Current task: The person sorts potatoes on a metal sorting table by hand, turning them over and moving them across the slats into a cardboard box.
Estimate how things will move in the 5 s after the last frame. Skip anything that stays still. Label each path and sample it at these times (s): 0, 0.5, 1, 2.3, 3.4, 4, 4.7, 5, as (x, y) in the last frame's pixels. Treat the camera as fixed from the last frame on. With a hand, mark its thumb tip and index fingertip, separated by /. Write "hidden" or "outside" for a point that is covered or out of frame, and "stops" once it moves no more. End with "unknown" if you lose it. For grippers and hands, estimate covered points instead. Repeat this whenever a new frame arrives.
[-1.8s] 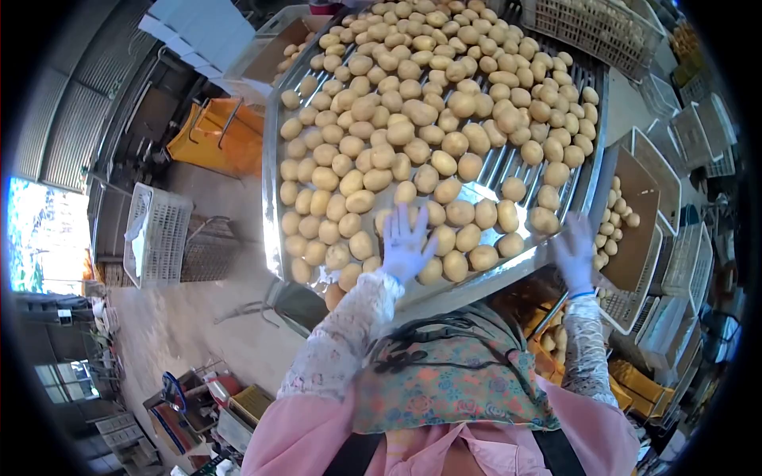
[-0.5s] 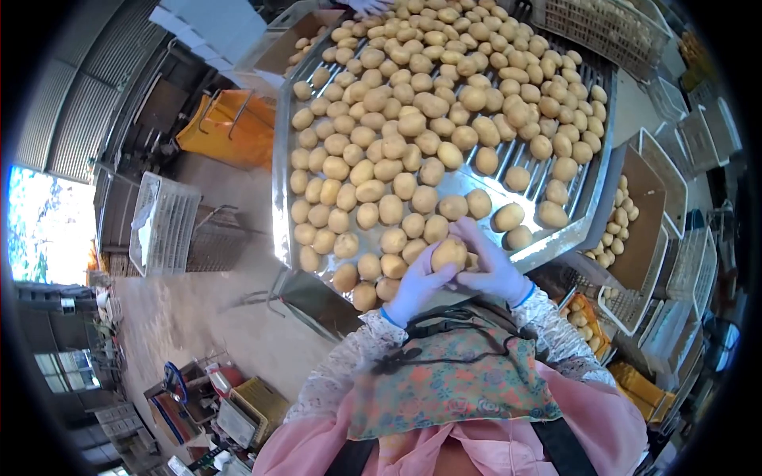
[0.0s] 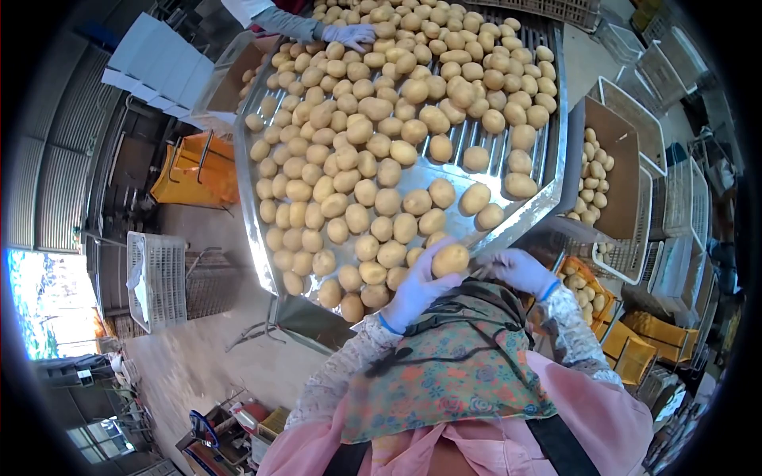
large oval potato: (450, 261) (418, 262) (418, 262) hidden hidden hidden hidden hidden
yellow potato: (486, 250) (525, 248) hidden hidden hidden hidden hidden hidden
brownish potato: hidden hidden hidden (449, 240) (450, 237) (603, 170) hidden hidden
left hand: (460, 280)/(452, 240) (404, 299)/(397, 266) (394, 296)/(376, 268) (332, 280)/(306, 265) (400, 228)/(384, 207) (380, 208)/(375, 185) (367, 275)/(354, 249) (432, 271)/(417, 237)
right hand: (482, 266)/(476, 267) (518, 248)/(519, 233) (455, 231)/(445, 215) (400, 287)/(381, 269) (449, 238)/(440, 216) (603, 172)/(585, 168) (551, 170)/(551, 153) (466, 182)/(465, 153)

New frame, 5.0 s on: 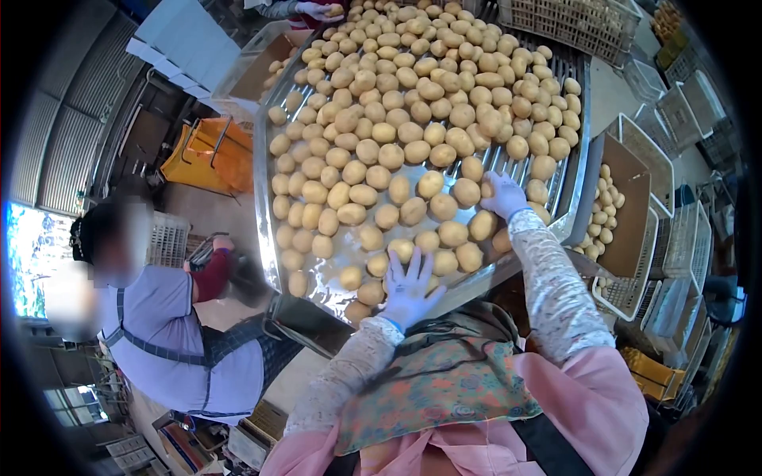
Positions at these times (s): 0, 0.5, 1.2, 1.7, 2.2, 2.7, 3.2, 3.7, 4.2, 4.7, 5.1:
tan potato: hidden hidden hidden hidden hidden (444, 249) (495, 248) hidden hidden hidden hidden
left hand: (439, 288)/(430, 254) (404, 262)/(382, 232) (378, 287)/(362, 262) (374, 260)/(351, 235) (361, 186)/(357, 164) (387, 208)/(372, 180) (344, 283)/(326, 258) (356, 314)/(348, 285) (346, 276)/(330, 247) (409, 271)/(394, 240) (323, 268)/(301, 251)
right hand: (482, 205)/(485, 176) (506, 222)/(511, 185) (395, 234)/(391, 225) (397, 251)/(386, 223) (366, 300)/(352, 277) (431, 251)/(434, 224) (492, 242)/(487, 235) (416, 285)/(399, 259) (419, 280)/(410, 270) (422, 231)/(415, 205) (358, 304)/(341, 281)

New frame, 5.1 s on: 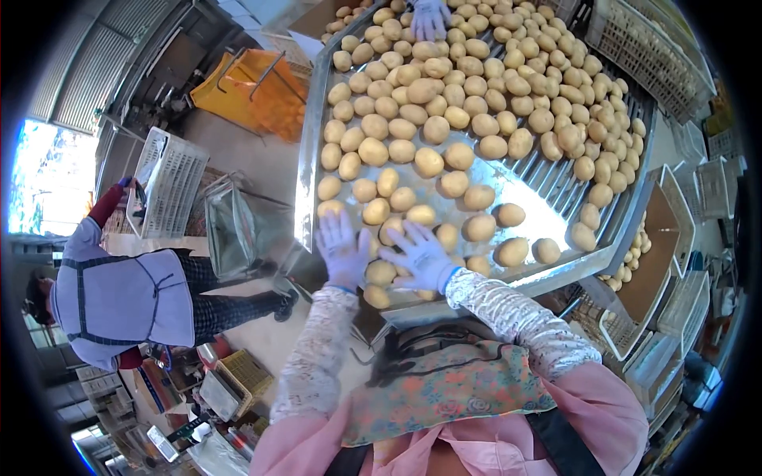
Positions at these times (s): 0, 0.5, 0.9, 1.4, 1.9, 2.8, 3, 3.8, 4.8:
left hand: (365, 236)/(345, 213) (402, 235)/(376, 208) (473, 233)/(456, 205) (376, 108)/(358, 100) (410, 160)/(395, 135) (421, 168)/(415, 161) (409, 174)/(405, 157) (472, 262)/(464, 224) unknown
right hand: (395, 284)/(383, 255) (437, 182)/(438, 157) (472, 236)/(482, 190) (455, 284)/(445, 248) (507, 98)/(510, 75) (529, 216)/(547, 189) (497, 242)/(496, 218) (500, 154)/(499, 135) (574, 176)/(552, 164)

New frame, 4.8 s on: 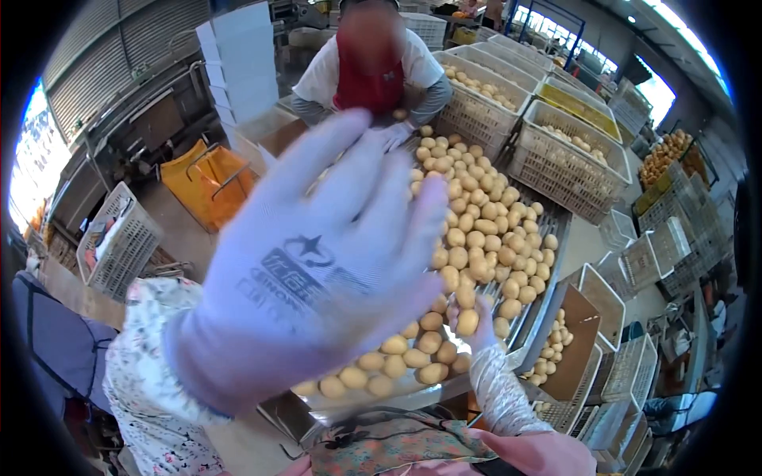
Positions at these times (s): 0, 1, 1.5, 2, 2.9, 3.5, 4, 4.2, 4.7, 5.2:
oval tan potato: (466, 295) (471, 358) (500, 375) hidden hidden hidden hidden hidden hidden hidden
oval yellow potato: (467, 321) (465, 382) (492, 399) hidden hidden hidden hidden hidden hidden hidden
round potato: hidden hidden hidden hidden hidden hidden hidden hidden (441, 322) (500, 356)
left hand: (428, 274)/(440, 183) (395, 361)/(402, 331) (381, 373)/(382, 342) (385, 372)/(383, 342) (311, 382)/(302, 357) (335, 354)/(321, 328) (372, 403)/(372, 375) (364, 380)/(360, 353) (404, 368)/(391, 335) (414, 367)/(409, 338)
right hand: (476, 299)/(458, 291) (488, 355)/(461, 348) (513, 376)/(494, 367) (524, 345)/(530, 341) (363, 396)/(353, 373) (436, 326)/(438, 304) (397, 290)/(397, 271) (356, 293)/(360, 275) (455, 310)/(435, 304) (506, 348)/(500, 341)

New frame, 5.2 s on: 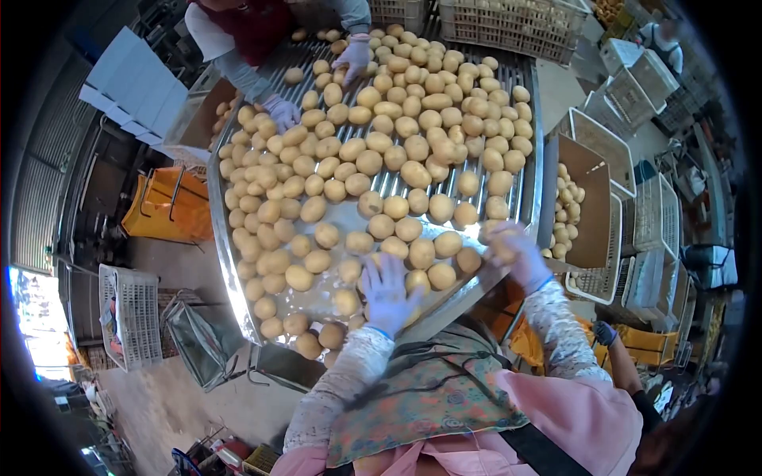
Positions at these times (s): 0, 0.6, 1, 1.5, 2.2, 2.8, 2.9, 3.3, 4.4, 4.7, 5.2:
left hand: (415, 287)/(395, 259) (388, 301)/(374, 276) (305, 295)/(283, 280) (339, 266)/(325, 246) (438, 259)/(421, 224) (397, 302)/(364, 280) (394, 290)/(376, 270) (361, 233)/(354, 225) (345, 333)/(323, 308) (339, 276)/(312, 264) (289, 282)/(269, 273)
right hand: (505, 236)/(497, 229) (446, 268)/(428, 233) (366, 318)/(337, 304) (331, 191)/(318, 168) (452, 224)/(439, 213) (432, 276)/(422, 245) (408, 286)/(399, 255) (426, 282)/(421, 259) (399, 298)/(383, 273) (341, 252)/(338, 240) (295, 227)/(277, 217)

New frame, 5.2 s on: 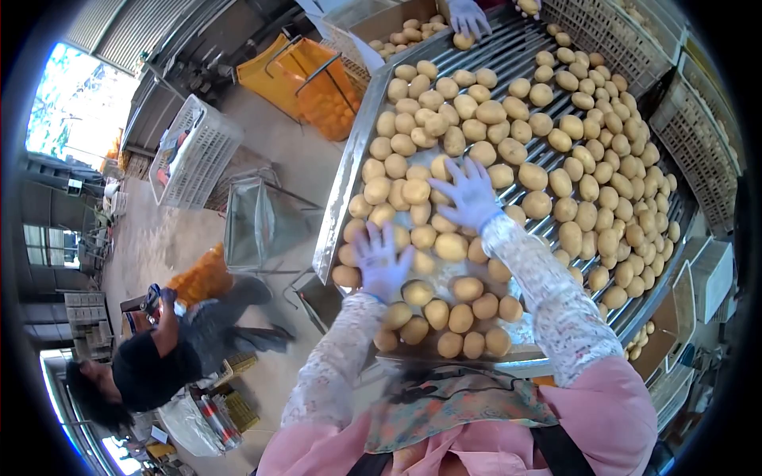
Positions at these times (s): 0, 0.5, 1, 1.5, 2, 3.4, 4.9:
tan potato: hidden (549, 318) (546, 407) hidden hidden hidden hidden
yellow potato: hidden hidden hidden hidden hidden (588, 296) (605, 343)
left hand: (397, 247)/(382, 225) (451, 255)/(448, 230) (487, 379)/(513, 357) (490, 346)/(497, 314) (480, 331)/(486, 299) (491, 316)/(488, 281) (497, 332)/(512, 300)
right hand: (441, 204)/(432, 181) (543, 313)/(558, 293) (556, 404)/(555, 391) (572, 306)/(585, 288) (555, 279)/(570, 254) (552, 287)/(569, 266) (620, 342)/(616, 325)

